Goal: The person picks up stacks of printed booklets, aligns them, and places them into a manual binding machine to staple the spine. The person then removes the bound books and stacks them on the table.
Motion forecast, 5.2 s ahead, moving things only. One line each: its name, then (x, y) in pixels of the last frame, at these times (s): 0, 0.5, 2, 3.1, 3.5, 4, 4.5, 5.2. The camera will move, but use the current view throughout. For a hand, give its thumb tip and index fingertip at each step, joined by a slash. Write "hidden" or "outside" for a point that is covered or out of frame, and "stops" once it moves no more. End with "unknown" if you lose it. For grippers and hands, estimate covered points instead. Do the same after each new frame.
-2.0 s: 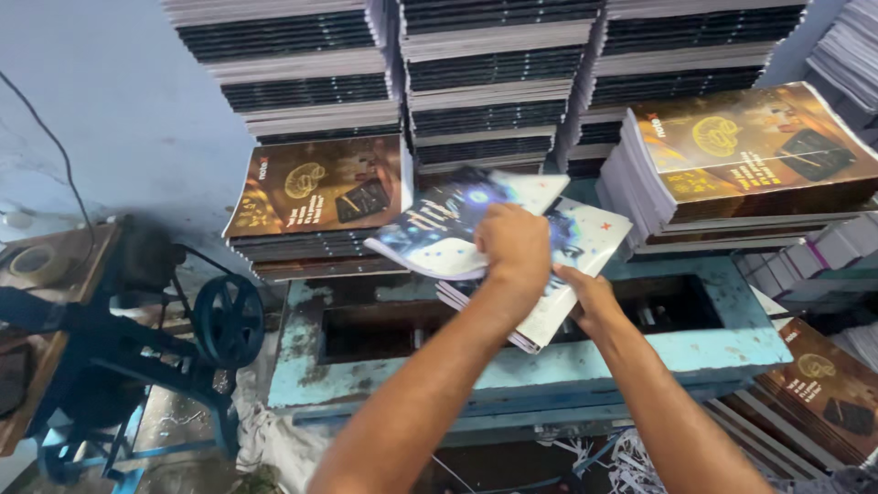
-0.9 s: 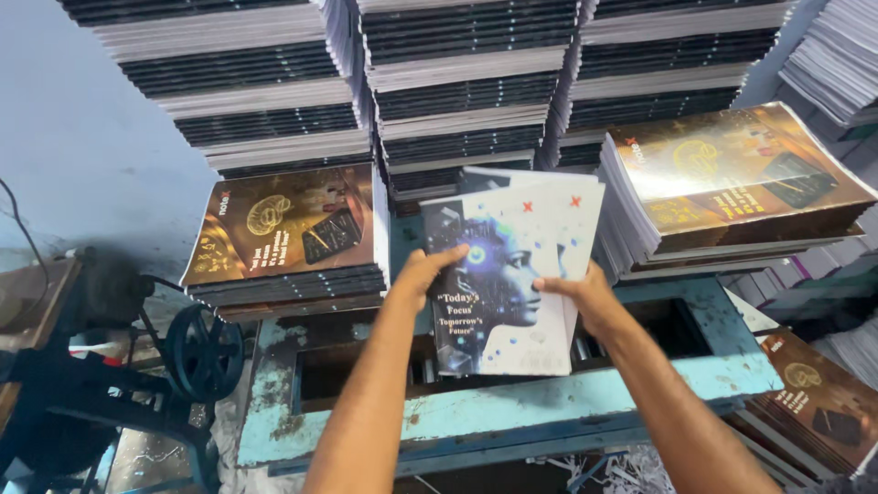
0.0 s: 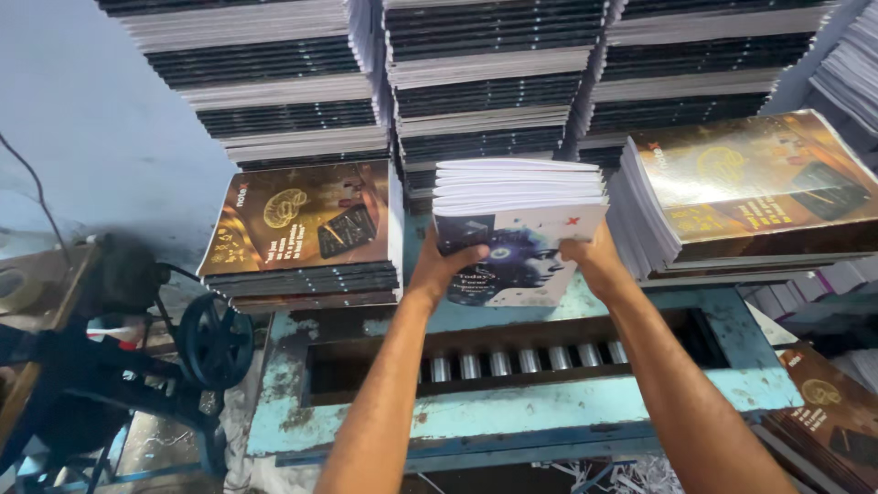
bundle of blue and white booklets: (516, 236) (518, 240) (507, 337) (489, 348) (491, 345) (481, 352) (483, 352) (520, 354)
left hand: (489, 254)/(454, 209) (488, 245)/(468, 222) (481, 368)/(459, 324) (422, 373)/(410, 343) (418, 376)/(411, 346) (416, 384)/(411, 311) (436, 356)/(437, 342) (480, 365)/(481, 346)
right hand: (569, 251)/(555, 214) (545, 277)/(540, 236) (564, 361)/(558, 310) (516, 352)/(491, 321) (510, 348)/(484, 320) (487, 350)/(466, 333) (502, 353)/(475, 332) (549, 356)/(515, 331)

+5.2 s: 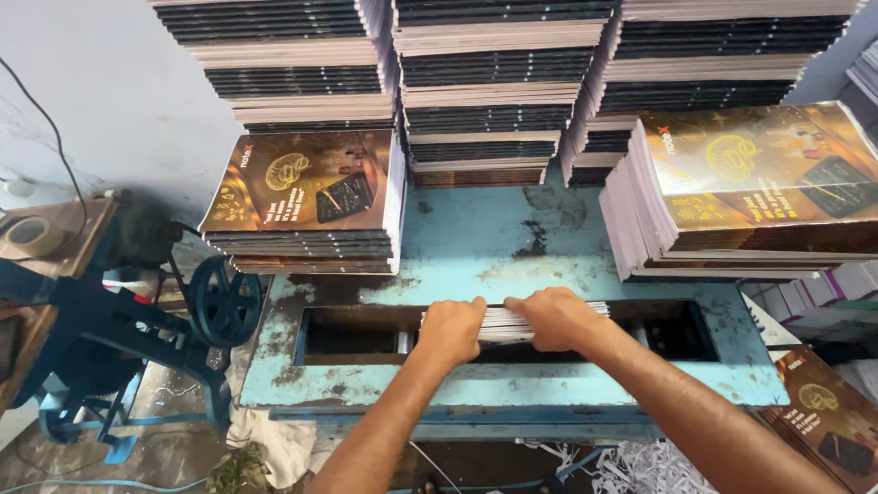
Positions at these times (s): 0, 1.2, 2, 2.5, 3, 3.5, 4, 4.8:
bundle of blue and white booklets: (510, 327) (538, 317) (534, 318) stops
left hand: (470, 334)/(473, 317) (531, 343)/(520, 296) (525, 331)/(517, 307) stops
right hand: (538, 331)/(508, 304) (575, 330)/(563, 291) (565, 342)/(560, 293) (561, 434)/(568, 447) (529, 456)/(528, 443) (518, 437)/(519, 425) (513, 442)/(509, 427) (589, 440)/(579, 446)

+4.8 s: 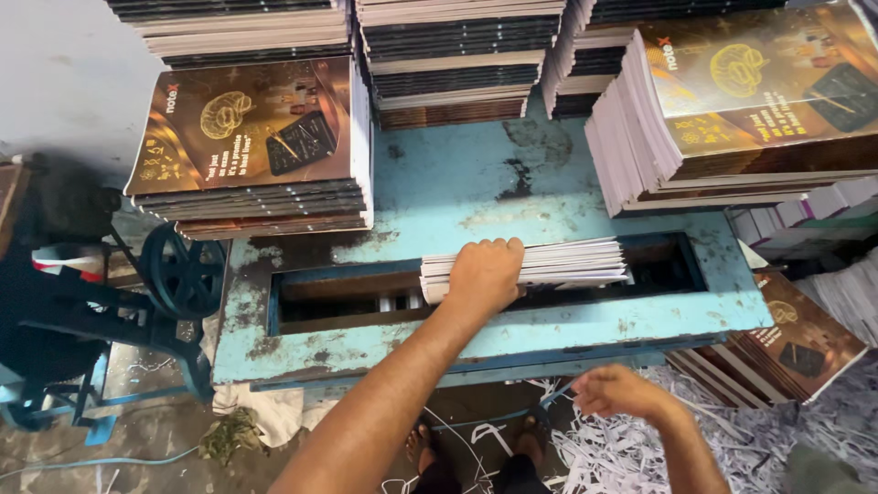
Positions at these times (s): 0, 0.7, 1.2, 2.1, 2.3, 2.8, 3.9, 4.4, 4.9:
left hand: (520, 286)/(510, 260) (521, 292)/(510, 264) (518, 287)/(511, 260) (479, 305)/(464, 272) stops
right hand: (586, 383)/(576, 389) (544, 302)/(535, 233) (534, 298)/(526, 252) (531, 297)/(530, 259) (532, 300)/(523, 252) (532, 301)/(526, 260) stops

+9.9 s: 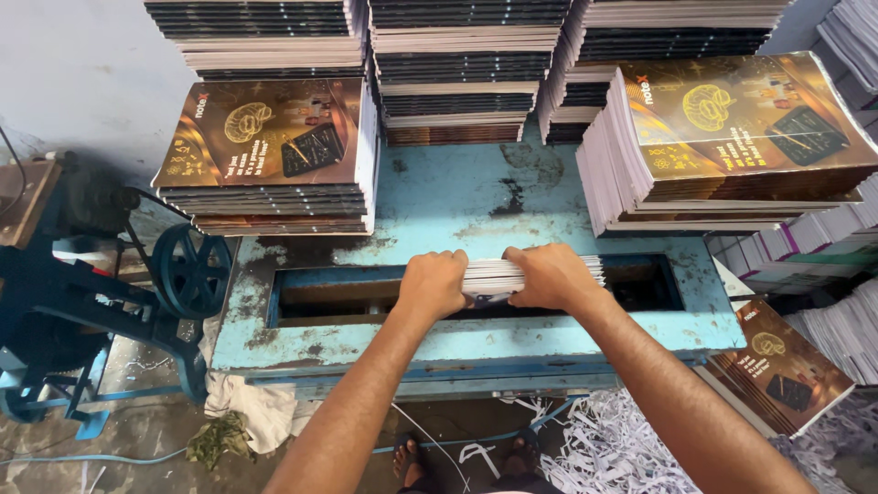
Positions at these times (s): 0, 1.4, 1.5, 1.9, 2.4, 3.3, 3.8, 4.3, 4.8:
bundle of blue and white booklets: (503, 280) (501, 282) (502, 282) (528, 250) (559, 196) (829, 52) (787, 94) (780, 95) (616, 108)
left hand: (469, 303)/(456, 272) (469, 303)/(457, 273) (471, 305)/(459, 273) (445, 247)/(364, 195) (482, 233)/(492, 224) (472, 134)/(485, 143) (455, 176)/(466, 184) (460, 203)/(471, 211) (427, 218)/(439, 224)
right hand: (514, 301)/(513, 265) (520, 292)/(495, 265) (521, 293)/(495, 265) (546, 266)/(539, 218) (592, 222)/(583, 190) (811, 94)/(799, 92) (775, 104)/(759, 107) (777, 99)/(756, 111) (810, 118)/(731, 200)

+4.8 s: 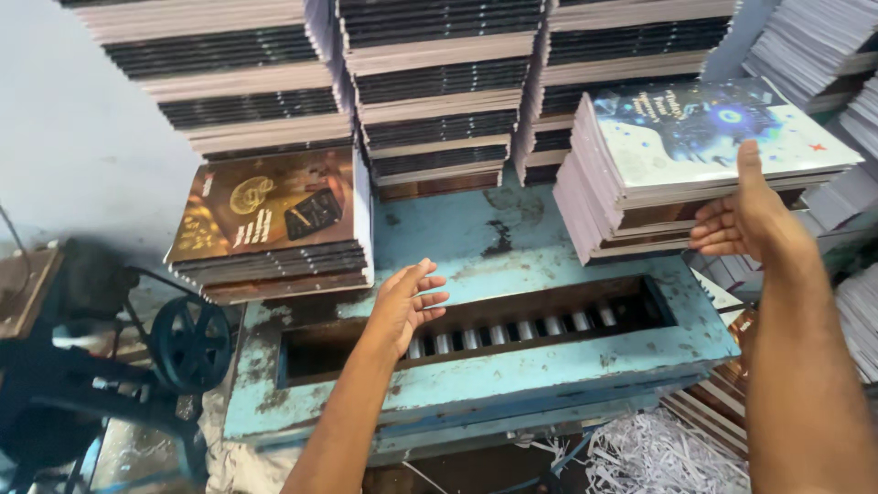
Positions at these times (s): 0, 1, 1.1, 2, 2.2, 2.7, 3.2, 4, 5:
bundle of brown and gold booklets: (270, 214) (270, 214) (270, 214) (267, 214) (277, 211) (276, 208) (275, 211) (320, 240) (477, 243)
left hand: (423, 265)/(434, 270) (222, 310)/(226, 304) (211, 309)/(216, 302) (205, 294)/(201, 280) (204, 300)/(201, 282) (199, 292)/(200, 280) (179, 249)/(199, 267) (239, 292)/(256, 289) (417, 288)/(403, 254)
right hand: (747, 146)/(697, 222) (340, 281)/(339, 236) (325, 283)/(315, 236) (326, 252)/(310, 221) (327, 251)/(312, 219) (323, 248)/(311, 218) (333, 249)/(321, 217) (384, 225)/(384, 235) (534, 259)/(533, 239)

